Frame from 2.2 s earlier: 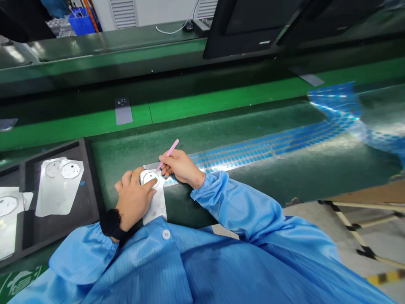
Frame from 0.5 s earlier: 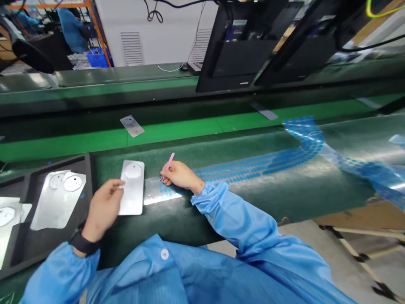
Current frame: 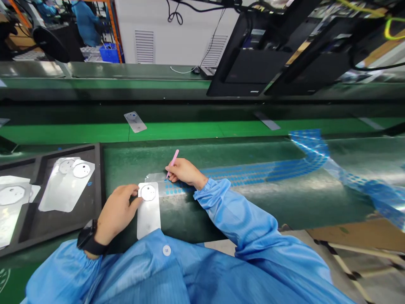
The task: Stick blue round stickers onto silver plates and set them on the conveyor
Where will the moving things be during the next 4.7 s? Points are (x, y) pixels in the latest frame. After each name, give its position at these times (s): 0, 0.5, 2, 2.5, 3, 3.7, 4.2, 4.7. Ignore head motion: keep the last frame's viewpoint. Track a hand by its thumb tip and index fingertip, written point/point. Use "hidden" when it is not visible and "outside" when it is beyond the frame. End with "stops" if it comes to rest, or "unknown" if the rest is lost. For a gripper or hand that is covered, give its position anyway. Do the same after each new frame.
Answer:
pink tweezers: (172, 164) (163, 171) (161, 172) (164, 172) (164, 171) (169, 165) (168, 164) (175, 168)
silver plate: (149, 209) (151, 211) (152, 211) (152, 212) (150, 212) (119, 119) stops
silver plate: (70, 186) (70, 186) (70, 186) (70, 186) (70, 186) (70, 186) (101, 196) (134, 207)
blue round sticker: hidden (156, 192) (155, 191) (154, 192) (153, 192) (132, 106) hidden hidden
left hand: (140, 197)/(140, 190) (151, 202)/(150, 191) (151, 202)/(154, 198) (149, 202)/(154, 195) (149, 201)/(150, 197) (119, 88)/(114, 88) unknown
right hand: (163, 170)/(168, 173) (153, 177)/(158, 182) (153, 180)/(156, 185) (155, 177)/(157, 181) (154, 175)/(157, 180) (160, 166)/(163, 174) (159, 169)/(162, 174) (167, 174)/(169, 176)

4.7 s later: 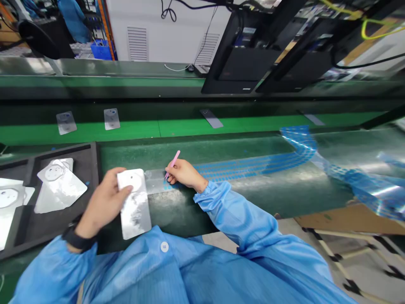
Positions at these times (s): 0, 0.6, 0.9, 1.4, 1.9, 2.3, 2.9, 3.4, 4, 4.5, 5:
pink tweezers: (172, 165) (171, 165) (165, 166) (161, 165) (162, 166) (162, 167) (161, 167) (164, 168) (158, 183) (164, 177) (164, 175)
silver plate: (134, 203) (150, 205) stops
blue round sticker: hidden (165, 183) (155, 186) (153, 186) (152, 186) (153, 187) (153, 186) hidden hidden hidden hidden
left hand: (137, 187)/(133, 172) (150, 197)/(149, 186) (151, 198)/(150, 191) (152, 198)/(149, 194) (151, 198)/(149, 194) (151, 198)/(149, 194) (151, 198)/(152, 191) stops
right hand: (164, 171)/(167, 172) (165, 169)/(167, 173) (156, 171)/(158, 176) (153, 172)/(155, 178) (154, 173)/(155, 178) (153, 173)/(155, 178) (153, 173)/(155, 178) (154, 175)/(156, 177) (153, 185)/(154, 188) (156, 180)/(157, 183) (155, 180)/(156, 183)

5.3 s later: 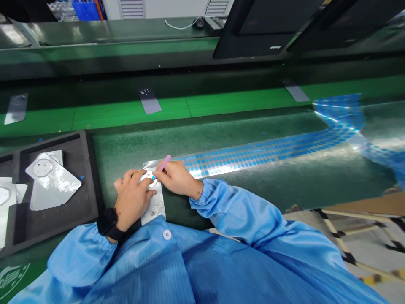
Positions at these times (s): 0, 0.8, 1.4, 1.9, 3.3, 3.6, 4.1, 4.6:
pink tweezers: (163, 165) (181, 148) (201, 133) (188, 139) (167, 153) (165, 160) stops
silver plate: (154, 198) (151, 193) (97, 158) (33, 118) stops
silver plate: (149, 101) (149, 101) (149, 101) hidden (156, 199) stops
blue round sticker: (154, 178) (146, 172) hidden hidden hidden hidden hidden hidden
left hand: (151, 190)/(151, 184) (140, 172)/(138, 160) (138, 99)/(127, 93) (113, 97)/(102, 83) (151, 189)/(150, 178) (153, 189)/(150, 182) stops
right hand: (154, 172)/(155, 175) (171, 145)/(174, 153) (196, 126)/(190, 138) (174, 143)/(179, 146) (156, 160)/(161, 165) (154, 167)/(157, 173) stops

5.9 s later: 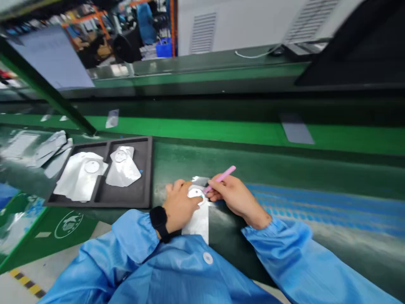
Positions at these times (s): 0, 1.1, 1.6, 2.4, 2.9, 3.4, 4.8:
pink tweezers: (220, 179) (226, 174) (225, 173) (226, 181) (226, 184) (226, 181) (212, 178)
silver plate: (197, 213) (149, 111) stops
silver plate: (126, 166) (126, 166) (148, 180) (186, 203) (190, 202) (190, 212) (194, 215)
blue round sticker: hidden hidden hidden hidden (213, 203) (213, 200) (200, 197)
left hand: (198, 206)/(200, 202) (134, 109)/(133, 118) unknown
right hand: (202, 181)/(208, 186) (214, 172)/(216, 178) (210, 172)/(213, 179) (215, 186)/(217, 190) (212, 188)/(217, 192) (211, 183)/(215, 190) (201, 184)/(203, 191)

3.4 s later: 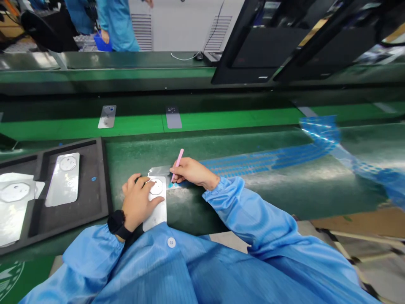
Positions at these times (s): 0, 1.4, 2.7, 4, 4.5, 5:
pink tweezers: (177, 165) (167, 166) (170, 164) (176, 157) (175, 159) (181, 151)
silver plate: (156, 203) (160, 205) (157, 207) (140, 171) (125, 116) (125, 116)
silver plate: (173, 117) (173, 117) (173, 117) (173, 117) (121, 115) (136, 156)
blue round sticker: (170, 185) (160, 186) hidden hidden hidden hidden
left hand: (159, 197)/(155, 184) (162, 198)/(156, 190) (160, 199)/(159, 190) (147, 153)/(146, 142) (122, 118)/(118, 114) unknown
right hand: (167, 171)/(170, 176) (159, 174)/(161, 180) (160, 169)/(163, 173) (166, 156)/(170, 164) (165, 157)/(168, 164) (170, 153)/(174, 156)

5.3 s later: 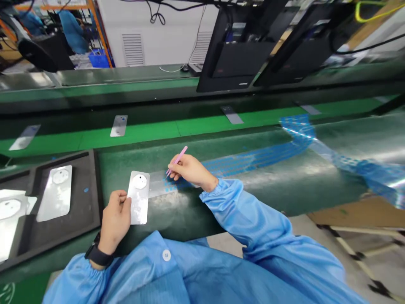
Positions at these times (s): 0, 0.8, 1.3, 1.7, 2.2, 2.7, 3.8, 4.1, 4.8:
pink tweezers: (177, 161) (168, 163) (159, 169) (155, 169) (155, 169) (155, 169) (157, 168) (157, 168) (160, 162)
silver plate: (138, 198) (144, 204) (144, 204) (143, 202) (143, 202) (143, 202) (148, 200) (150, 199) (146, 179)
blue round sticker: hidden (165, 179) (154, 188) (151, 190) (151, 190) (151, 189) hidden hidden (142, 170)
left hand: (128, 198)/(126, 195) (149, 197)/(146, 190) (151, 200)/(145, 196) (152, 201)/(145, 200) (152, 201)/(145, 200) (152, 201)/(145, 199) (150, 200)/(151, 193) (150, 200)/(150, 193) (138, 172)/(138, 165)
right hand: (164, 167)/(169, 168) (163, 169)/(165, 172) (152, 174)/(155, 179) (149, 177)/(151, 182) (148, 177)/(151, 181) (148, 179)/(151, 182) (149, 175)/(151, 177) (148, 175)/(151, 178) (150, 163)/(155, 169)

